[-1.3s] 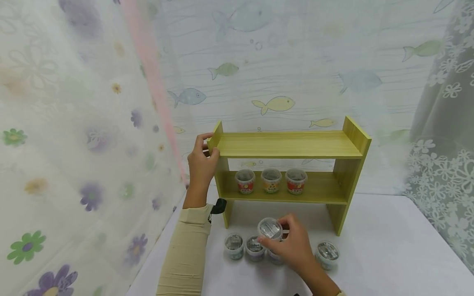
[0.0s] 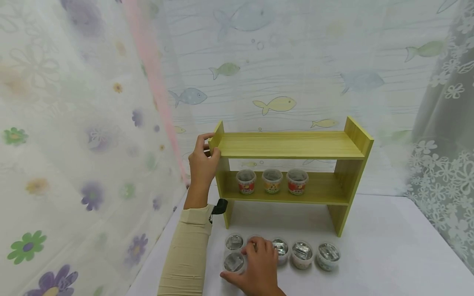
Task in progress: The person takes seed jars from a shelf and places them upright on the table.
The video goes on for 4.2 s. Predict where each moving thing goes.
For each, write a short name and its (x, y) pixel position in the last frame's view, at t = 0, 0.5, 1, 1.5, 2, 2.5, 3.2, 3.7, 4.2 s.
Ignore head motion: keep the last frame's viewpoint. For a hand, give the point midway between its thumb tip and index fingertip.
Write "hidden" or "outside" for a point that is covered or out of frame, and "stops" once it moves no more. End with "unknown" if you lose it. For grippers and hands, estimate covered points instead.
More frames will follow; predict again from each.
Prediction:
clear seed jar with pale label: (234, 263) (231, 267) (231, 268) (235, 279) stops
right hand: (229, 264) (226, 268) (226, 269) (229, 267) (239, 249) (267, 217) (297, 180) stops

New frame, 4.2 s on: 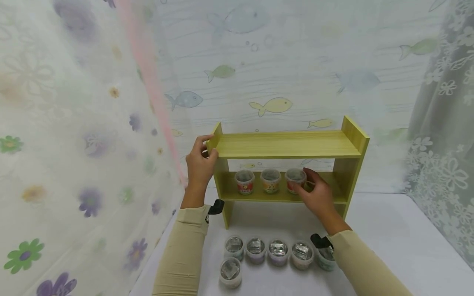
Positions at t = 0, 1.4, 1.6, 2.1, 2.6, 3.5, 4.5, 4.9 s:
clear seed jar with red label: (295, 181) (297, 186) (296, 189) (288, 200) (275, 218) (261, 247) (256, 269) (255, 270)
right hand: (295, 176) (292, 181) (292, 183) (283, 197) (269, 216) (256, 246) (251, 268) (251, 269)

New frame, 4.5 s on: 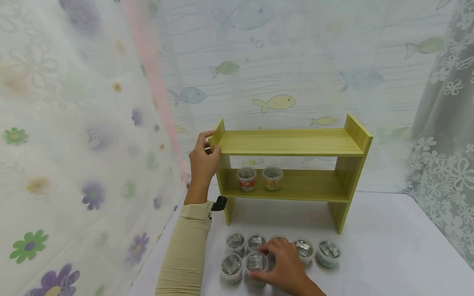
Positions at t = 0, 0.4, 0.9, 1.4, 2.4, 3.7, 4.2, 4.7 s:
right hand: (252, 264) (251, 265) (252, 267) (251, 264) (275, 198) (270, 170) (270, 172) (272, 178)

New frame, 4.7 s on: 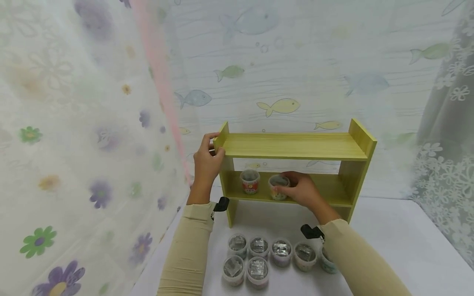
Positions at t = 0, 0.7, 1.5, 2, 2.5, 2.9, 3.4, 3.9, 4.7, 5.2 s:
clear seed jar with yellow label: (278, 187) (280, 192) (280, 213) (284, 228) (285, 240) (284, 252) (284, 264) (283, 275) stops
right hand: (275, 180) (275, 187) (275, 211) (279, 225) (280, 238) (278, 250) (279, 264) (278, 274) stops

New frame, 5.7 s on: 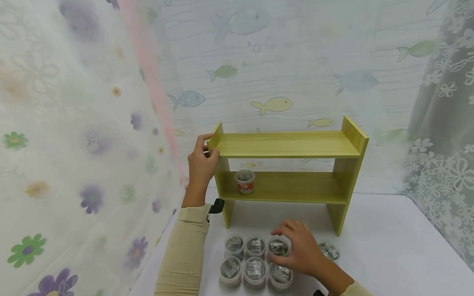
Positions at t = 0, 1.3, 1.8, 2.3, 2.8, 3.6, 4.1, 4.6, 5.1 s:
clear seed jar with red label: (245, 182) (245, 182) (246, 188) (248, 189) (255, 191) (266, 196) (276, 197) (286, 200) (292, 202)
right hand: (267, 247) (249, 176) (244, 178) (243, 184) (250, 188) (261, 190) (270, 192) (282, 195) (288, 198)

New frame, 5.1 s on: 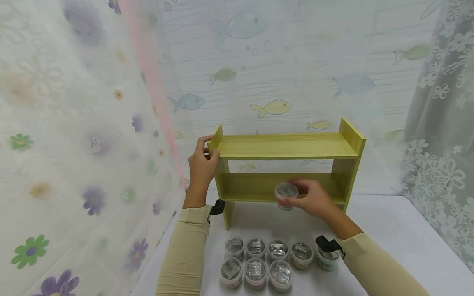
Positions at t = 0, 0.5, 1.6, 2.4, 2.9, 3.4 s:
clear seed jar with red label: (287, 196) (295, 211) (309, 255) (319, 286) stops
right hand: (283, 192) (290, 210) (306, 254) (315, 286) stops

